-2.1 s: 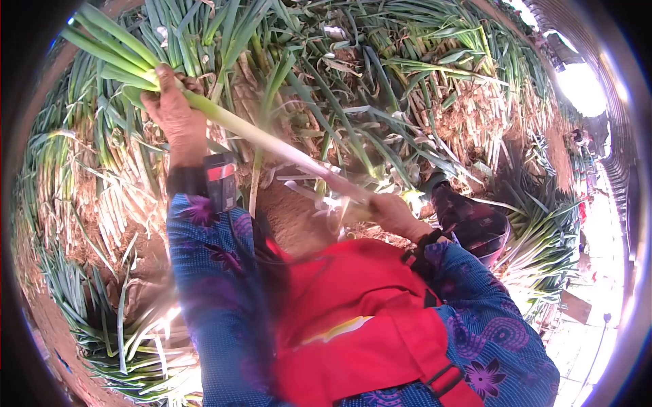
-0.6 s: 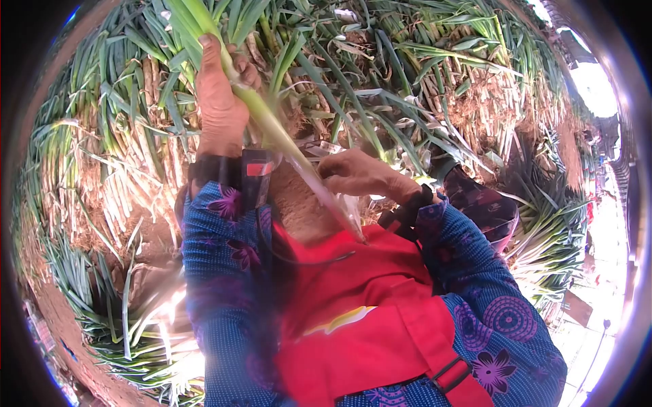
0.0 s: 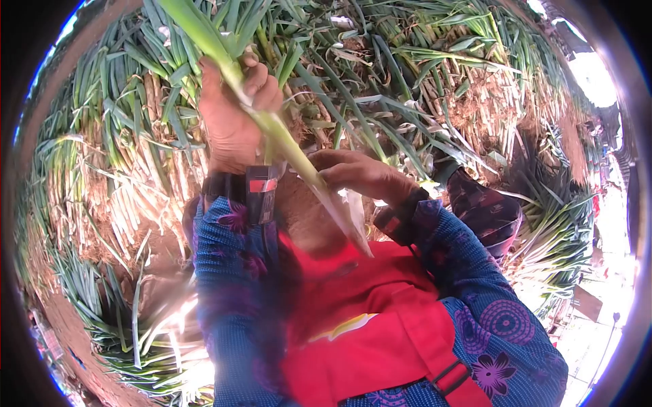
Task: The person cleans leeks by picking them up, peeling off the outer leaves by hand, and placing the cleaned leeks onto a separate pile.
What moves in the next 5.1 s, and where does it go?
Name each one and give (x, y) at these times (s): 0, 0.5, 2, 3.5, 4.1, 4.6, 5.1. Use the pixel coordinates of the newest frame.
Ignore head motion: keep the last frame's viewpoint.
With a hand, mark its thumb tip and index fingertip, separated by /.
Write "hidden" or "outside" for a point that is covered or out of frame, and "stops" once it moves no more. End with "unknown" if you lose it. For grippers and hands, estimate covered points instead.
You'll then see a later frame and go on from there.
leek with long white stalk: (271, 126) (272, 127) (256, 128) (243, 117) (236, 124) (262, 107) (274, 110)
left hand: (198, 57)/(254, 64) (196, 65)/(262, 68) (135, 104)/(185, 90) (185, 87)/(196, 89) (164, 106)/(176, 102) (221, 76)/(256, 72) (245, 82)/(272, 79)
right hand: (326, 177)/(304, 166) (321, 184)/(310, 175) (422, 151)/(418, 146) (350, 156)/(357, 151) (458, 137)/(461, 134) (340, 160)/(326, 144) (306, 138)/(301, 122)

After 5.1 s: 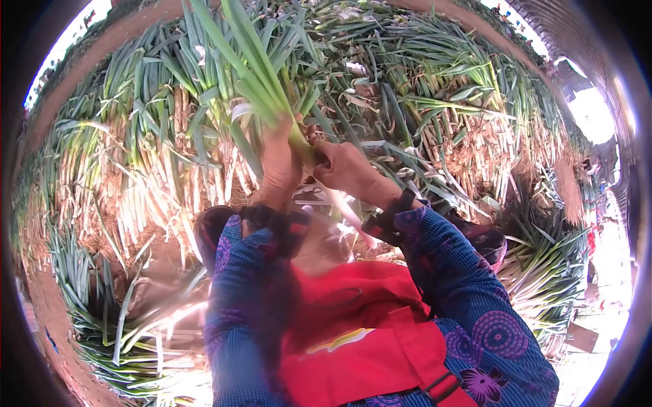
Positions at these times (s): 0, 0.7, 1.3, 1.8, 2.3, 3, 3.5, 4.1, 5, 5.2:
leek with long white stalk: (297, 140) (300, 145) (278, 160) (285, 157) (293, 160) (279, 153) (276, 148) (278, 151) (257, 155) (253, 155)
left hand: (278, 113)/(298, 115) (280, 113)/(298, 112) (230, 113)/(254, 117) (252, 110)/(272, 118) (264, 115)/(274, 124) (237, 115)/(249, 124) (242, 117)/(253, 126) (225, 118)/(234, 126) (198, 116)/(213, 123) (188, 118)/(203, 124)
right hand: (320, 166)/(317, 153) (325, 164)/(326, 159) (389, 163)/(384, 161) (420, 180)/(412, 182) (337, 206)/(341, 196) (363, 199)/(364, 191) (340, 187)/(340, 169) (340, 213)/(339, 207) (380, 247)/(375, 243) (399, 258)/(384, 248)

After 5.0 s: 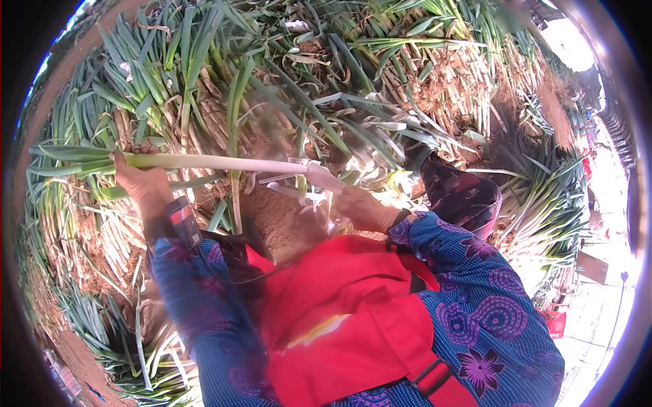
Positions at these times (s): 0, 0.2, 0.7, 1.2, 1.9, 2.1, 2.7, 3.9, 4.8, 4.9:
leek with long white stalk: (183, 161) (181, 161) (186, 160) (192, 162) (224, 145) (247, 130) (278, 160) (345, 67) (274, 94) (278, 91)
left hand: (114, 149)/(129, 149) (108, 154)/(122, 154) (108, 161)/(121, 158) (109, 170)/(124, 168) (205, 125)/(213, 121) (161, 151)/(189, 130) (164, 159)/(167, 160) (277, 246)/(278, 214) (275, 263)/(259, 233) (273, 257)/(255, 227)
right hand: (352, 214)/(345, 211) (377, 221)/(358, 212) (348, 149)/(345, 151) (366, 148)/(354, 140) (281, 184)/(282, 163) (297, 173)/(299, 160) (327, 173)/(326, 165) outside outside outside

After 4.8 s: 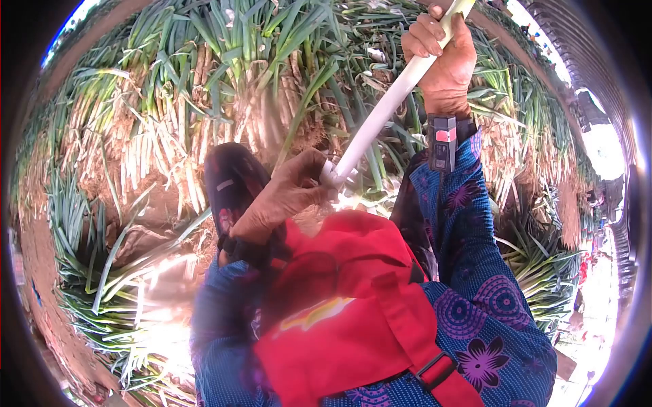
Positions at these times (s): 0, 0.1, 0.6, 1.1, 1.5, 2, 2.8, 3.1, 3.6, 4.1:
leek with long white stalk: (413, 73) (414, 73) (423, 76) (423, 81) (416, 88) (385, 93) (68, 356) (75, 364) (145, 382) (146, 382)
left hand: (335, 195)/(333, 168) (335, 191)/(332, 163) (334, 175)/(330, 165) (334, 171)/(327, 162) (322, 165)/(320, 154) (287, 186)/(286, 173) (173, 306)/(171, 296) (122, 355)/(122, 347) (162, 357)/(163, 362) (144, 323)/(129, 320)
right hand: (462, 15)/(442, 14) (461, 16)/(441, 15) (455, 31)/(441, 33) (450, 45)/(445, 54) (444, 56)/(441, 63) (428, 61)/(427, 69) (37, 237)/(38, 228) (60, 311)/(55, 291) (350, 35)/(343, 38) (425, 76)/(422, 80)

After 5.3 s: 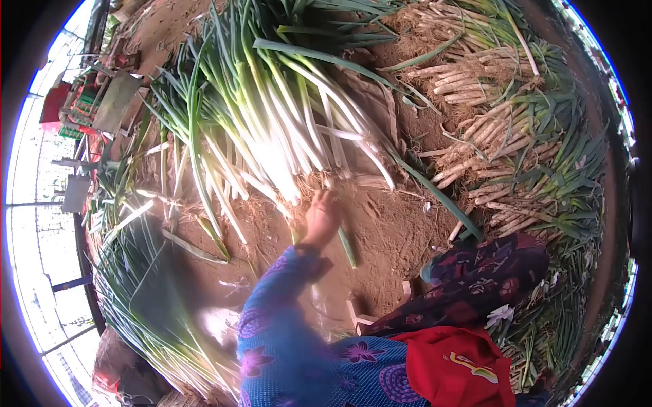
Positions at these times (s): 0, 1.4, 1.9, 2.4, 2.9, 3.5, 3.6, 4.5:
leek with brownish outer skin: hidden (498, 252) (527, 270) (548, 297) (549, 331) (541, 350) (540, 355) (532, 367)
left hand: (334, 204)/(335, 195) (583, 253)/(582, 251) (576, 275)/(573, 271) (566, 323)/(566, 320) (552, 345)/(553, 344) (549, 355)/(548, 354) (545, 350)/(544, 349) (536, 374)/(542, 371)
right hand: (554, 358)/(550, 359) (511, 272)/(514, 263) (548, 282)/(544, 278) (554, 321)/(552, 318) (562, 350)/(561, 343) (557, 367)/(557, 359) (556, 374)/(557, 366) (546, 379)/(545, 374)

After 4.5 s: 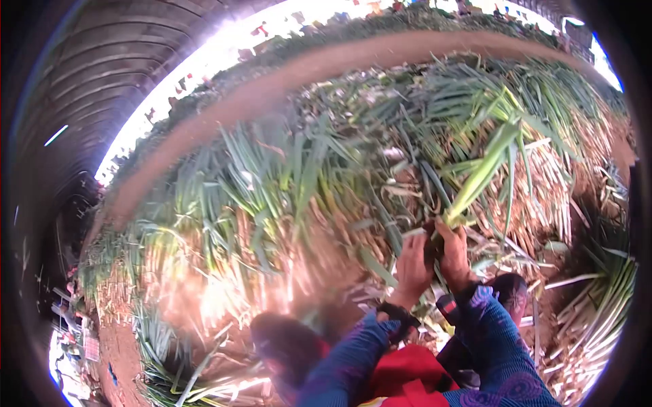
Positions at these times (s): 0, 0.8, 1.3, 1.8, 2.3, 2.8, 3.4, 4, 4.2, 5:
leek with brownish outer skin: (451, 216) (477, 219) (506, 233) (487, 234) (499, 200) (510, 220) (485, 233) (483, 237) (479, 247) (479, 257)
left hand: (431, 248)/(427, 237) (375, 270)/(372, 266) (293, 249)/(290, 249) (450, 286)/(449, 282) (452, 297)/(452, 294) (450, 293)/(453, 287) (459, 277)/(459, 274) (440, 271)/(444, 276) (411, 270)/(416, 271) (447, 316)/(446, 303)
right hand: (441, 221)/(437, 221) (485, 204)/(483, 205) (527, 205)/(517, 208) (512, 200)/(490, 200) (496, 204)/(487, 203) (521, 200)/(499, 200) (500, 202)/(479, 201) (507, 206)/(485, 201) (514, 208)/(493, 202) (511, 207)/(492, 205)

